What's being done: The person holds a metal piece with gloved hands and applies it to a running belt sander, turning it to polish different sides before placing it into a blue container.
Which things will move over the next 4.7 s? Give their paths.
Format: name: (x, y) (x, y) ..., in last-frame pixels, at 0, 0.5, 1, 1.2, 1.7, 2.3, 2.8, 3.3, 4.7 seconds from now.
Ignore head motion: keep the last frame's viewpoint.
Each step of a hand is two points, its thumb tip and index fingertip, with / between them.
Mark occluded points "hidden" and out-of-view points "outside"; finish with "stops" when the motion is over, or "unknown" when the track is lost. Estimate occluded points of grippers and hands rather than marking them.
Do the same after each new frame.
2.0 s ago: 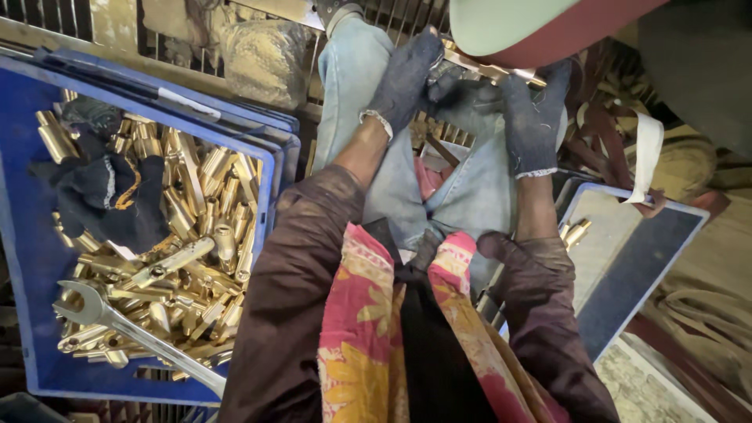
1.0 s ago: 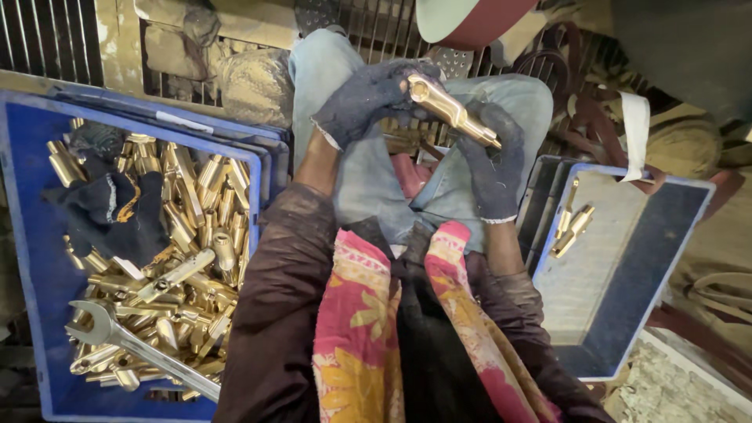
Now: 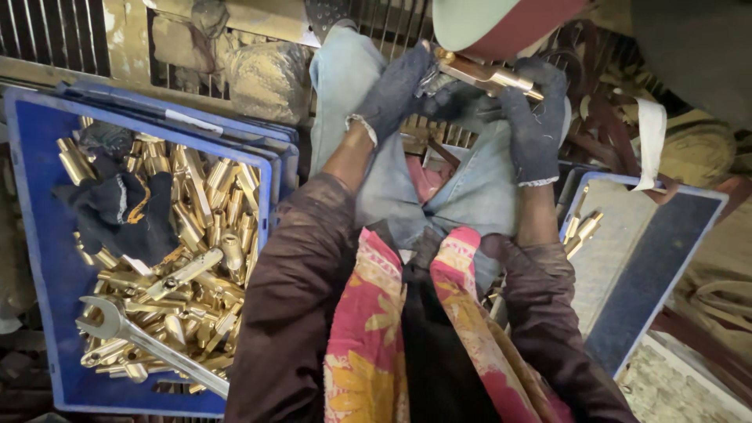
brass faucet handle piece: (488, 76) (479, 62) (464, 123) (469, 120) (474, 70) (463, 58) (444, 113) (431, 132) (425, 127)
left hand: (423, 45)/(442, 63) (423, 30)/(438, 68) (422, 91)/(457, 82) (428, 87)/(454, 77) (417, 50)/(432, 49) (405, 32)/(415, 55) (410, 57)/(431, 52) (426, 89)/(447, 83) (406, 74)/(423, 71)
right hand: (508, 93)/(525, 69) (513, 67)/(517, 65) (465, 153)/(492, 127) (469, 152)/(496, 125) (496, 85)/(514, 61) (490, 60)/(512, 36) (444, 148)/(464, 117) (409, 175)/(444, 128) (416, 177)/(440, 128)

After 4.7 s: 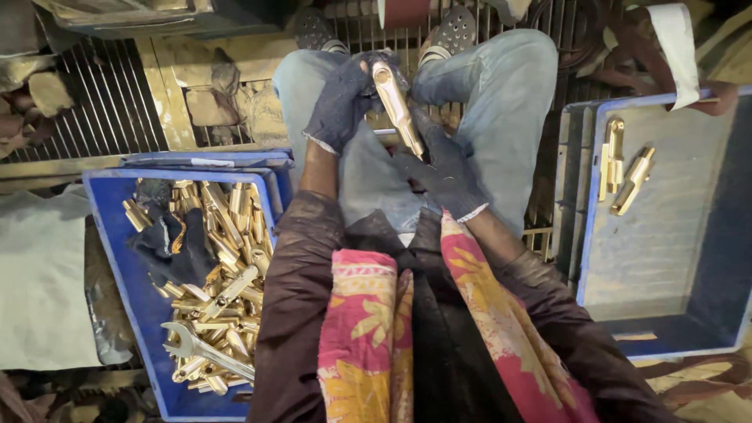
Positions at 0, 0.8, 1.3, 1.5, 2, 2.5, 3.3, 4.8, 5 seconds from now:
brass faucet handle piece: (397, 109) (401, 108) (403, 110) (406, 110) (425, 82) (418, 93) hidden (619, 172) (619, 172)
left hand: (365, 65)/(385, 58) (366, 62)/(386, 59) (367, 65)/(390, 60) (371, 63)/(391, 60) (404, 63)/(407, 33) (388, 50)/(407, 48) (401, 81)/(413, 78) (255, 219)/(231, 215) (229, 225)/(204, 225)
right hand: (399, 159)/(411, 107) (404, 159)/(412, 113) (403, 159)/(416, 108) (403, 158)/(416, 106) (406, 148)/(425, 117) (388, 151)/(387, 138) (438, 132)/(447, 116) (447, 145)/(450, 121) (452, 134)/(454, 114)

